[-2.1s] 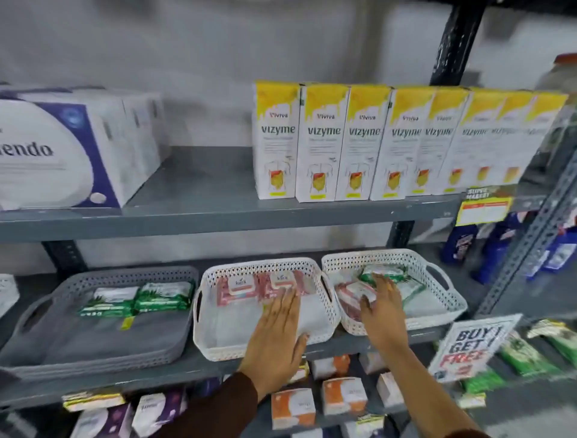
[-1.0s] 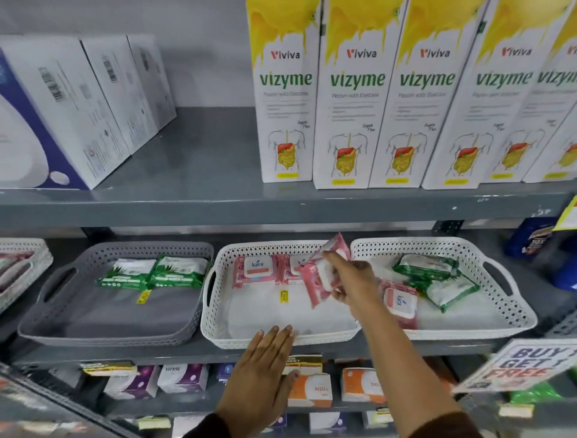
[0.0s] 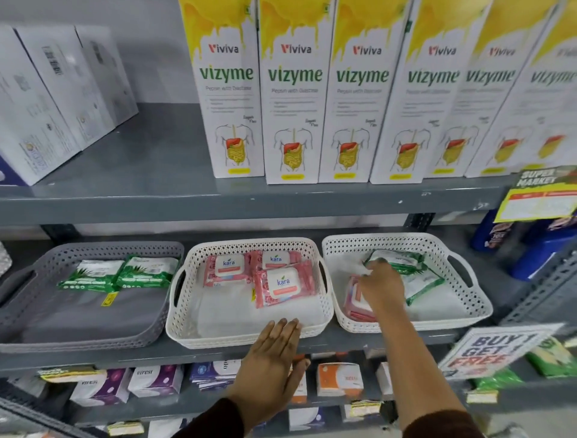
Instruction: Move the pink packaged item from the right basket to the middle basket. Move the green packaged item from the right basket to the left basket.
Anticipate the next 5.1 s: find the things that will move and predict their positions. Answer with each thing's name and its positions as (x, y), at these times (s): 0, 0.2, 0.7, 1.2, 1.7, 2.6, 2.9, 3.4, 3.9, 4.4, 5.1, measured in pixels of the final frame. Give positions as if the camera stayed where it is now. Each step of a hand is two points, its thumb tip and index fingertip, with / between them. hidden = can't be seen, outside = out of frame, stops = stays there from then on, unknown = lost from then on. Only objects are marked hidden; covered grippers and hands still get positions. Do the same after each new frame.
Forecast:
pink Kara wipes pack: (359, 299) (366, 299) (366, 272) (225, 274) (220, 286) stops
green and white wipes pack: (421, 283) (421, 283) (421, 283) (421, 283) (421, 283) (388, 289) (373, 294) (394, 279) (270, 256) (127, 272) (137, 284)
left hand: (306, 361)/(298, 329) (316, 354)/(306, 326) (287, 359)/(285, 325) (223, 366)/(227, 332) (238, 364)/(241, 332) (326, 354)/(320, 325) (325, 354)/(321, 323) (285, 356)/(287, 326) (200, 359)/(205, 328) (108, 347)/(114, 320) (174, 345)/(179, 312)
right hand: (368, 280)/(367, 273) (361, 283)/(379, 296) (357, 288)/(378, 278) (232, 294)/(232, 259) (242, 284)/(245, 257) (381, 302)/(378, 303) (377, 295)/(385, 283) (396, 304)/(415, 290) (267, 284)/(277, 255) (140, 292)/(137, 257) (184, 272)/(186, 267)

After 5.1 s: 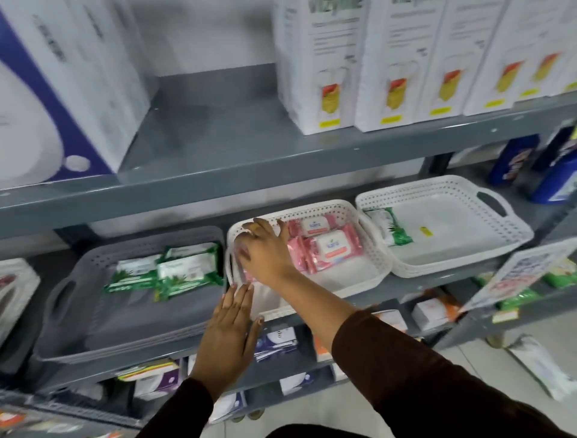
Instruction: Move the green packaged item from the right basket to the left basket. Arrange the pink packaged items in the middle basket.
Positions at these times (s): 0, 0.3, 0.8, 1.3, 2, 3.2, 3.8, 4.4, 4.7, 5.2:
pink Kara wipes pack: (332, 247) (332, 247) (332, 247) (332, 247) (332, 247) (332, 247) (333, 249) (343, 253) (343, 253) (334, 253)
pink Kara wipes pack: (287, 259) (287, 259) (287, 259) (287, 259) (287, 259) (287, 259) (287, 259) (277, 260) (277, 271) (280, 269)
green and white wipes pack: (388, 227) (388, 227) (404, 230) (397, 246) (389, 204) (126, 293) (134, 292) stops
left hand: (260, 318)/(252, 288) (334, 309)/(322, 279) (364, 311)/(344, 281) (363, 311)/(345, 280) (318, 323)/(298, 291) (139, 361)/(133, 333) (314, 328)/(307, 299) (310, 334)/(308, 298) (309, 334)/(306, 297) (281, 278)/(268, 250)
right hand: (241, 250)/(240, 245) (358, 223)/(357, 218) (401, 233)/(410, 233) (423, 244)/(395, 231) (402, 228)/(416, 215) (146, 307)/(141, 280) (332, 258)/(319, 233) (290, 275)/(276, 242) (290, 279)/(268, 253) (322, 259)/(328, 225)

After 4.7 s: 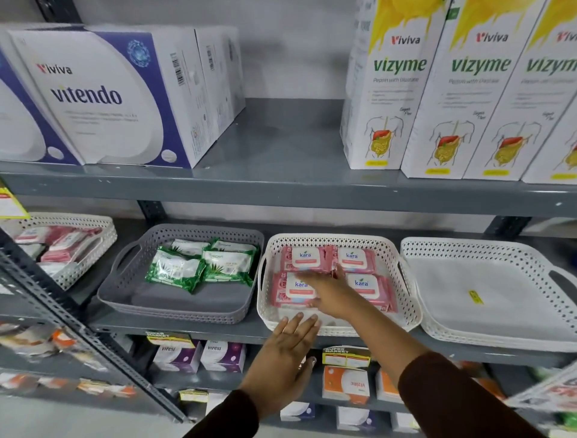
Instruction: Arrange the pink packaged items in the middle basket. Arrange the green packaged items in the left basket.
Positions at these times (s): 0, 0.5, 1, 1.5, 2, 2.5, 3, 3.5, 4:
green and white wipes pack: (226, 265) (226, 265) (226, 265) (226, 265) (226, 265) (215, 281) stops
green and white wipes pack: (175, 269) (175, 269) (175, 269) (175, 269) (175, 266) (176, 278) (179, 276) (188, 279) (185, 279)
left hand: (312, 358)/(318, 320) (300, 295)/(296, 265) (311, 279)/(302, 252) (317, 263)/(316, 246) (186, 274)/(189, 251) (172, 286)/(176, 261) (174, 252)/(165, 229) (173, 260)/(170, 237) (189, 266)/(190, 246)
right hand: (309, 300)/(295, 269) (346, 290)/(361, 259) (344, 280)/(355, 252) (336, 264)/(335, 252) (260, 277)/(252, 257) (215, 288)/(212, 266) (203, 271)/(223, 247) (205, 263)/(223, 243) (202, 274)/(215, 254)

